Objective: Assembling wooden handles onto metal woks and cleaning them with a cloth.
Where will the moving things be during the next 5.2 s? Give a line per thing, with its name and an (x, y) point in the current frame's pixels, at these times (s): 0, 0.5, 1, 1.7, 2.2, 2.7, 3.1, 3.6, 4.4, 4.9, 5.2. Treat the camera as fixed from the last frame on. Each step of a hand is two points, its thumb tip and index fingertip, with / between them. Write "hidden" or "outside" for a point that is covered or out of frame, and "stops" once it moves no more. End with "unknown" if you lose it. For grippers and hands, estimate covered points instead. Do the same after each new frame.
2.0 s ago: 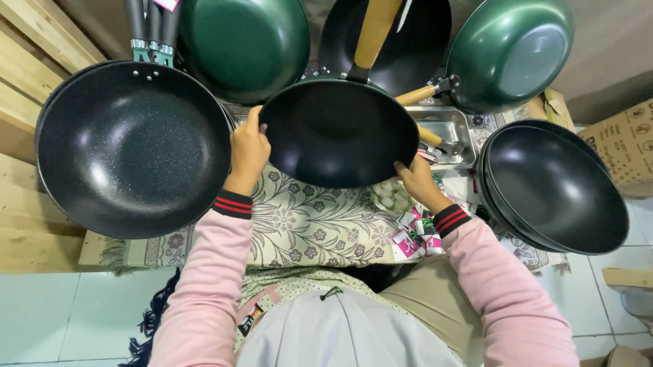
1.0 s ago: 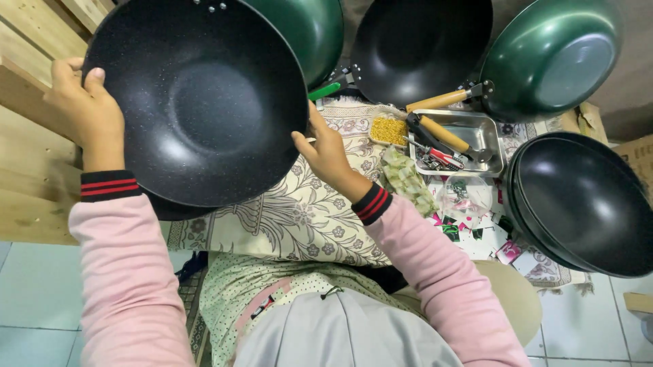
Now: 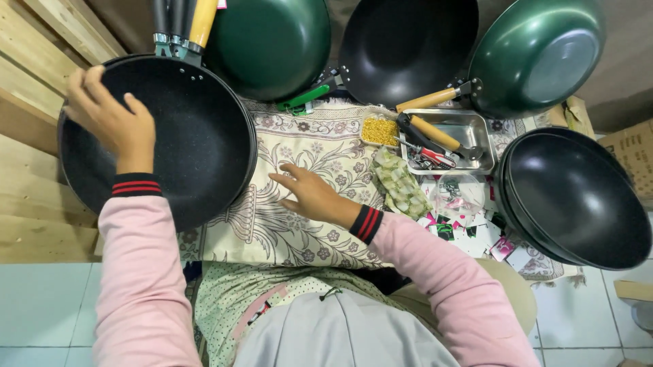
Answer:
small green wok with black interior: (578, 201) (578, 201) (584, 197) (594, 201) (594, 203) (595, 201) (636, 176) (463, 151) (364, 186) (356, 185) (349, 180)
left hand: (122, 98)/(101, 69) (368, 79)/(371, 71) (530, 191)/(497, 210) (536, 199)/(515, 203) (532, 200)/(516, 198) (540, 191)/(518, 196) (548, 176)/(526, 181) (361, 139)/(356, 147) (323, 159)/(311, 135) (369, 150)/(366, 118) (409, 154)/(403, 141)
right hand: (284, 201)/(271, 175) (441, 154)/(444, 136) (620, 209)/(645, 208) (630, 254)/outside (647, 253)/outside (651, 256)/outside outside (527, 159)/(532, 157) (425, 169)/(425, 166) (415, 186)/(419, 184) (427, 178)/(429, 180)

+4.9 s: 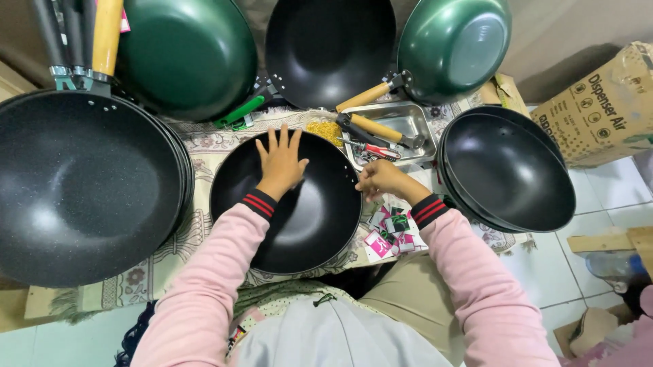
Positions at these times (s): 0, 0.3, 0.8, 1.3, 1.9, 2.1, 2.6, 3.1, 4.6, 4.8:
small green wok with black interior: (287, 202) (278, 199) (278, 199) (278, 199) (278, 199) (278, 199) (278, 199) (278, 199) (273, 178) (280, 173)
wooden handle with hanging loop: (377, 128) (377, 128) (373, 130) (371, 130) (369, 129) (367, 131) (392, 96) (390, 108) (438, 73) (432, 70)
left hand: (306, 160)/(297, 130) (346, 158)/(339, 146) (379, 165)/(379, 139) (373, 179)/(372, 156) (364, 176)/(366, 155) (361, 177)/(365, 158) (374, 166)/(372, 147) (352, 169)/(351, 162) (329, 174)/(328, 167) (293, 146)/(297, 152)
right hand: (357, 188)/(361, 186) (368, 178)/(371, 179) (395, 145)/(392, 129) (390, 145)/(396, 138) (386, 145)/(383, 131) (385, 148)/(384, 131) (380, 129)/(394, 112) (355, 139)/(374, 116) (390, 115)/(395, 104) (386, 114)/(391, 102)

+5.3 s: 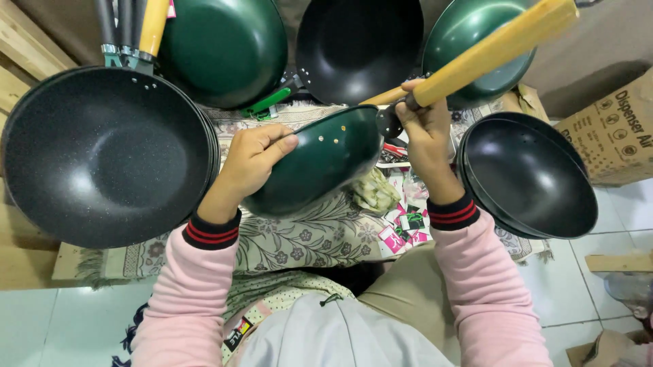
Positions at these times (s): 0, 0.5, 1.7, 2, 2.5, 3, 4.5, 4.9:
small green wok with black interior: (311, 161) (306, 159) (313, 143) (314, 143) (312, 145) (309, 147) (305, 151) (304, 153)
wooden handle with hanging loop: (485, 56) (433, 42) (408, 38) (403, 38) (389, 44) (383, 47) (379, 49) (373, 54)
left hand: (295, 136)/(294, 152) (292, 122)/(277, 150) (328, 95)/(326, 103) (329, 96)/(328, 104) (324, 101)/(323, 108) (317, 101)/(316, 109) (308, 105)/(295, 120) (302, 115)/(289, 134)
right hand: (403, 102)/(405, 85) (356, 102)/(357, 88) (348, 95)/(356, 104) (349, 96)/(357, 102) (343, 104)/(350, 112) (337, 112)/(347, 119) (331, 118)/(341, 118) (322, 128)/(329, 125)

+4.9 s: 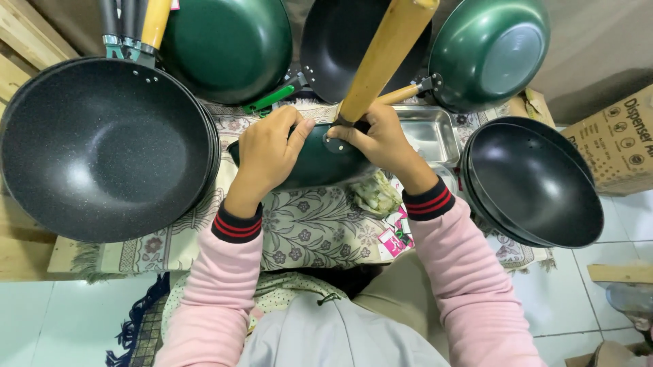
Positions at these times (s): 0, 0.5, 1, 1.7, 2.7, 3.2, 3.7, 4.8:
wooden handle with hanging loop: (386, 59) (384, 71) (378, 75) (372, 90) (359, 101) (336, 94) (339, 93) (352, 102)
left hand: (311, 118)/(297, 137) (309, 120)/(295, 141) (310, 119)/(293, 139) (319, 165)/(319, 137) (327, 161)/(315, 149) (319, 154)/(305, 148) stops
right hand: (330, 131)/(338, 129) (329, 140)/(331, 129) (324, 138)/(323, 129) (324, 143)/(323, 137) (321, 151)/(319, 140) (337, 148)/(333, 136) (332, 152)/(326, 127) (323, 154)/(326, 138)

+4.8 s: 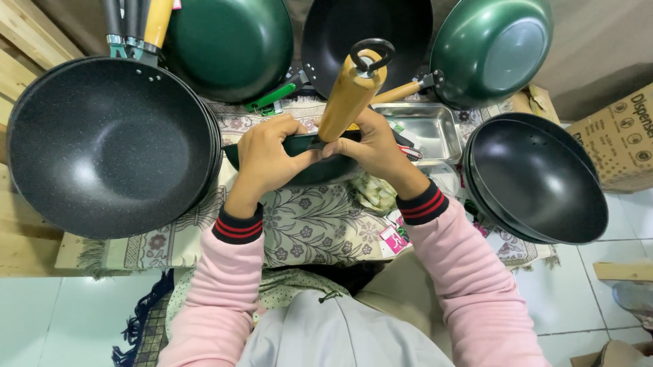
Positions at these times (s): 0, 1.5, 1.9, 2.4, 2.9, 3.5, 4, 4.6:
small green wok with black interior: (309, 160) (309, 162) (309, 162) (309, 162) (310, 163) (305, 151) (308, 143) (309, 142)
wooden handle with hanging loop: (351, 98) (359, 106) (357, 100) (362, 100) (353, 110) (284, 94) (253, 87) (248, 90)
left hand: (322, 154)/(303, 145) (318, 155)/(306, 147) (313, 152)/(305, 144) (311, 150)/(308, 143) (319, 157)/(311, 148) (297, 149)/(289, 144) (292, 144)/(282, 146) (293, 143)/(282, 148)
right hand: (323, 151)/(325, 135) (331, 153)/(325, 138) (329, 150)/(325, 139) (333, 151)/(327, 140) (331, 154)/(326, 141) (389, 115)/(397, 104) (429, 177)/(427, 173) (433, 183)/(430, 183)

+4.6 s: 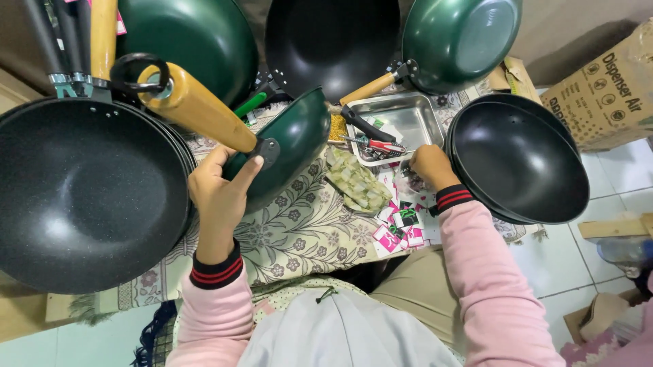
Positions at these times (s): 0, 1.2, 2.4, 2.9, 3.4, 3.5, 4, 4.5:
small green wok with black interior: (278, 151) (282, 151) (271, 168) (267, 171) (270, 171) (270, 171) (272, 166) (274, 176)
wooden handle with hanging loop: (202, 108) (226, 114) (276, 127) (287, 134) (292, 130) (293, 128) (276, 126) (291, 138)
left hand: (260, 155)/(251, 162) (268, 159)/(259, 161) (272, 167)/(262, 160) (271, 160)/(266, 164) (274, 158)/(269, 162) (275, 158)/(269, 161) (272, 160)/(264, 162) (282, 170)/(273, 179)
right hand: (416, 165)/(414, 165) (416, 179)/(412, 179) (281, 121)/(271, 117) (279, 157)/(277, 157) (281, 153)/(278, 157) (280, 153)/(282, 157) (279, 145)/(266, 145) (282, 165)/(260, 153)

